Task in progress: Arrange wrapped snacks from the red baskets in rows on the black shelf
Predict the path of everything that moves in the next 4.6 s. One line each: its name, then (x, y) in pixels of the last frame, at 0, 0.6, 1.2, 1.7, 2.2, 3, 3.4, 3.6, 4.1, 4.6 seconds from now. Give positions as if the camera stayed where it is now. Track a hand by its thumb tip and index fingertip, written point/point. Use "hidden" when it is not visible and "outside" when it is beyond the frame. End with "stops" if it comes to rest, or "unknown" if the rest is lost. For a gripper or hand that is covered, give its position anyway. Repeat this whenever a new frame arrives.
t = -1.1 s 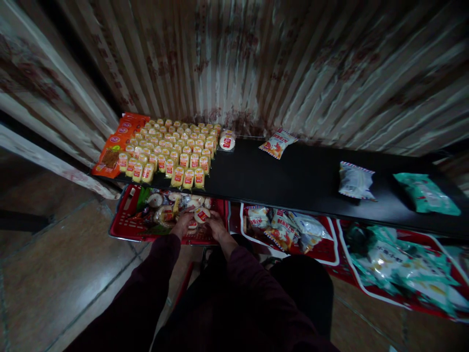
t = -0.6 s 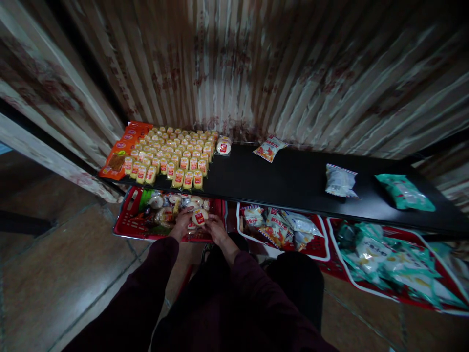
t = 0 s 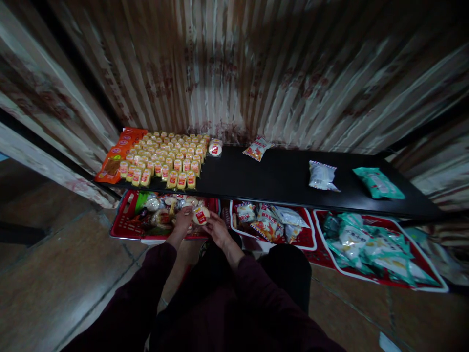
round wrapped cake with red label: (201, 215) (204, 209) (201, 212) (205, 210) (216, 206) (221, 195) (220, 180) (220, 172) (220, 162) (218, 158)
right hand: (206, 219)/(207, 213) (206, 218)/(207, 206) (201, 228)/(201, 212) (212, 217)/(209, 208) (215, 215)/(216, 202) (227, 197)/(231, 191) (227, 181)/(229, 176) (227, 174)/(229, 169) (226, 165)/(227, 163) (224, 162)/(223, 161)

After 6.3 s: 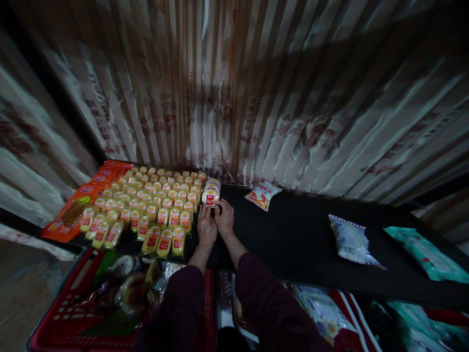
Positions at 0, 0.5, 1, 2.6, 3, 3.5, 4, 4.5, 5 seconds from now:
round wrapped cake with red label: hidden hidden hidden hidden (181, 303) (180, 294) (181, 287) (178, 292) (176, 298)
left hand: (210, 219)/(213, 205) (208, 220)/(214, 208) (205, 240)/(213, 232) (189, 301)/(187, 302) unknown
right hand: (218, 208)/(215, 204) (219, 219)/(215, 215) (213, 240)/(207, 237) (176, 300)/(177, 305) (185, 297)/(184, 293) (184, 291)/(183, 293) (188, 290)/(193, 281) (186, 293)/(190, 287) (182, 301)/(186, 291)

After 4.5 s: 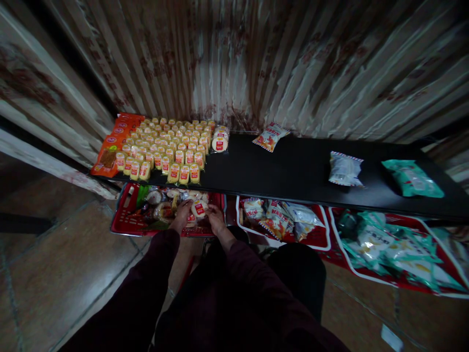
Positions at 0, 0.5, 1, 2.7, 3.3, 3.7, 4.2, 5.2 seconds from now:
round wrapped cake with red label: (199, 208) (198, 210) (200, 212) (214, 205) (219, 200) (226, 194) (231, 195) (226, 165)
left hand: (195, 201)/(193, 202) (194, 200)/(193, 201) (195, 201)/(195, 203) (206, 201)/(211, 199) (209, 198)/(215, 195) (219, 200)/(220, 191) (224, 203)/(223, 191) (216, 177)/(218, 167)
right hand: (205, 209)/(207, 206) (203, 211)/(205, 207) (205, 213)/(206, 207) (222, 209)/(220, 200) (228, 206)/(223, 200) (225, 204)/(224, 193) (238, 199)/(233, 193) (232, 170)/(231, 166)

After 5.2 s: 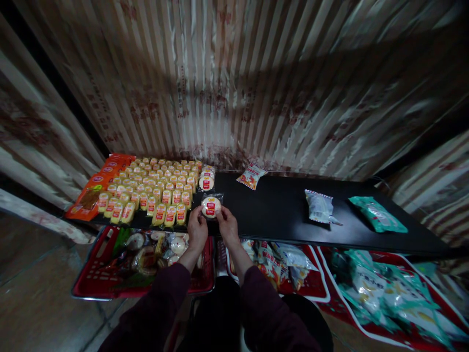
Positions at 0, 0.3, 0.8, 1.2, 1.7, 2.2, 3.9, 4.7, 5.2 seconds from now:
round wrapped cake with red label: (211, 206) (209, 198) (207, 191) (207, 189) stops
left hand: (201, 218)/(203, 207) (202, 212)/(204, 201) (204, 206)/(204, 194) (206, 205)/(207, 192) (205, 206)/(208, 194) (204, 206)/(208, 194) (202, 217)/(207, 212) (179, 258)/(181, 248) (177, 247)/(177, 238)
right hand: (217, 210)/(216, 206) (215, 202)/(216, 197) (213, 195)/(213, 191) (213, 194)/(213, 190) (213, 194)/(214, 189) (212, 192)/(213, 188) (206, 216)/(200, 210) unknown

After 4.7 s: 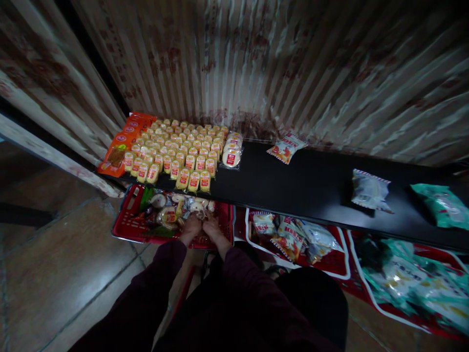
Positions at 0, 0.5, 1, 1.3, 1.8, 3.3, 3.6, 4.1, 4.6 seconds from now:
round wrapped cake with red label: (197, 207) (197, 207) (199, 210) (200, 211) (206, 210) (209, 215) stops
left hand: (200, 221)/(201, 213) (198, 211)/(197, 203) (195, 209)/(196, 207) (195, 206)/(198, 208) (200, 214)/(198, 208) (206, 216)/(206, 208) (206, 214)/(205, 209) (206, 215)/(204, 213) (204, 217)/(205, 216)

